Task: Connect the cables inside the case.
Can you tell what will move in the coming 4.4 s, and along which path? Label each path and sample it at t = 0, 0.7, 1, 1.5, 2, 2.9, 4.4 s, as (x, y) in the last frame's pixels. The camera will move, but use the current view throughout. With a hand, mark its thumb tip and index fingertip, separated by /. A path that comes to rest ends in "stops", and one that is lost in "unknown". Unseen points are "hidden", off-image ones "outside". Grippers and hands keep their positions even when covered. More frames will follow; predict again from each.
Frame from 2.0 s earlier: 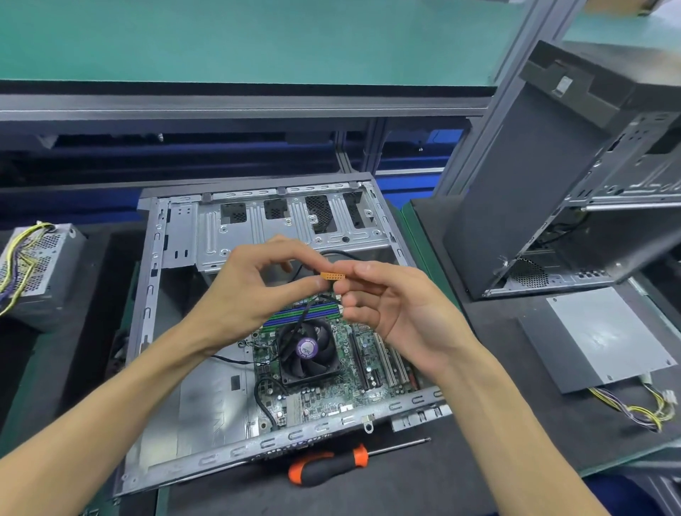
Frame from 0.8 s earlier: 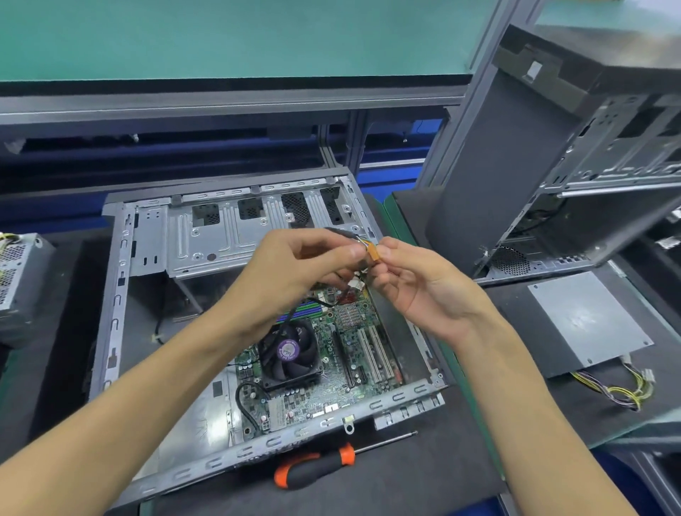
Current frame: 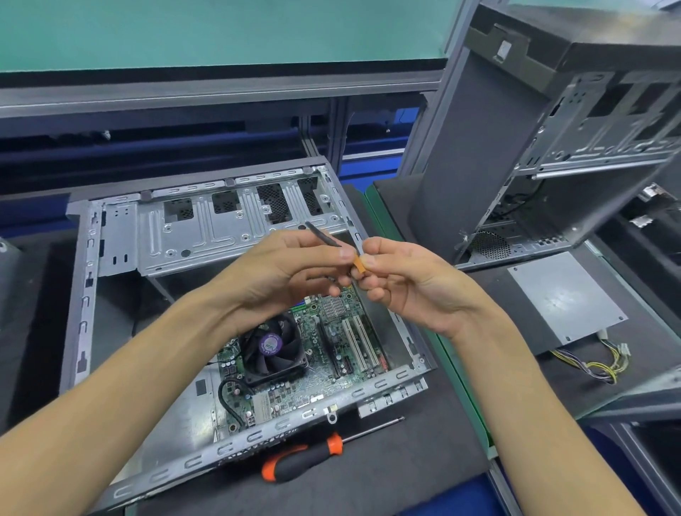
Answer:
black cable with orange connector: (343, 249) (361, 320) (368, 328) (367, 330) (367, 334) (364, 334) (375, 329)
left hand: (352, 259)/(359, 256) (388, 351)/(381, 346) (392, 358)/(382, 348) (392, 359)/(383, 352) (392, 361)/(383, 353) (390, 360)/(383, 356) (371, 354)/(369, 350)
right hand: (357, 260)/(364, 249) (392, 286)/(395, 295) stops

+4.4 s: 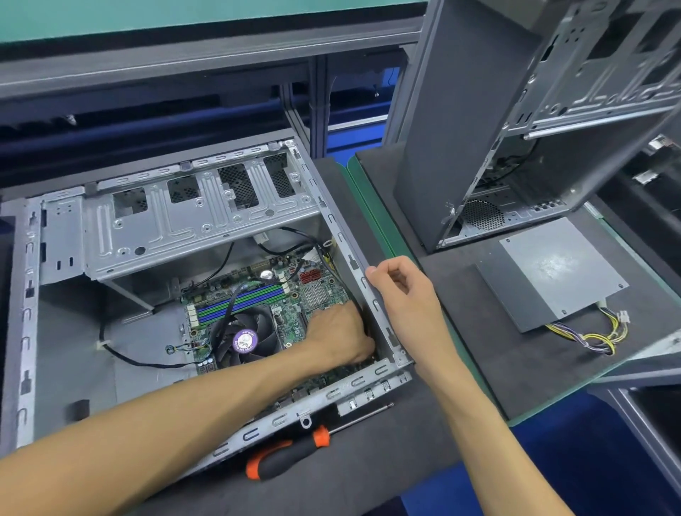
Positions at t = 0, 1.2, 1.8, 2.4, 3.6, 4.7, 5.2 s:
black cable with orange connector: (360, 314) (353, 318) (336, 316) stops
thin black CPU fan cable: (231, 305) (231, 305) (233, 306) (216, 280) hidden hidden (201, 282)
left hand: (356, 341)/(354, 336) (373, 346)/(361, 338) (239, 322)/(231, 322) (190, 297)/(190, 299) (287, 268)/(298, 219) (307, 251)/(313, 251) (302, 238)/(295, 262)
right hand: (369, 269)/(373, 281) (373, 268)/(376, 281) (245, 284)/(234, 271) (272, 279)/(254, 285) (297, 300)/(289, 300) (344, 239)/(327, 243) (339, 243)/(324, 244)

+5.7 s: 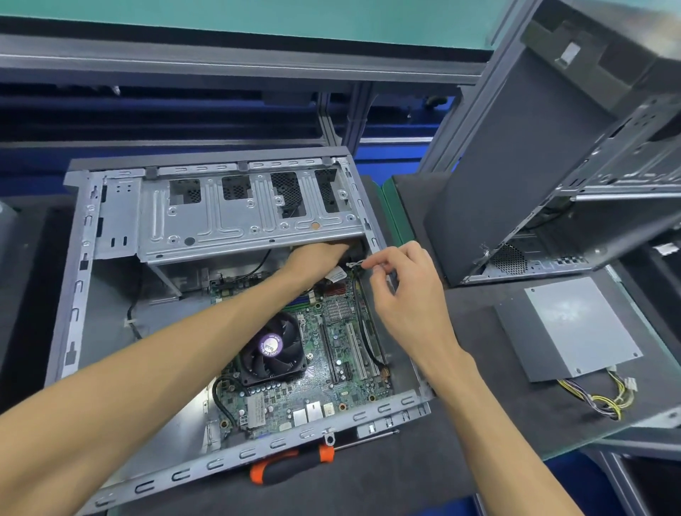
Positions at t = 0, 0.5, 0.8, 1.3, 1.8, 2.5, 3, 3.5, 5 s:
black cable with orange connector: (365, 336) (365, 336) (365, 340) (351, 336) (346, 340) (369, 343) (377, 346) (376, 363) (376, 363)
thin black CPU fan cable: (243, 282) (243, 282) (243, 282) (243, 282) (243, 282) (243, 282) (243, 282) (252, 299) (233, 322)
left hand: (344, 242)/(337, 268) (328, 274)/(323, 255) (363, 283)/(361, 288) (329, 279)/(329, 266) (345, 279)/(346, 273) (364, 311)/(358, 322) (375, 315)/(362, 326) (248, 314)/(247, 313) (224, 344)/(235, 332)
right hand: (380, 267)/(366, 266) (377, 268)/(365, 268) (378, 270)/(366, 269) (377, 270)/(366, 270) (377, 269)/(365, 268) (381, 268)/(367, 267) (382, 270)/(368, 270) (334, 277)/(321, 272) (255, 336)/(240, 306)

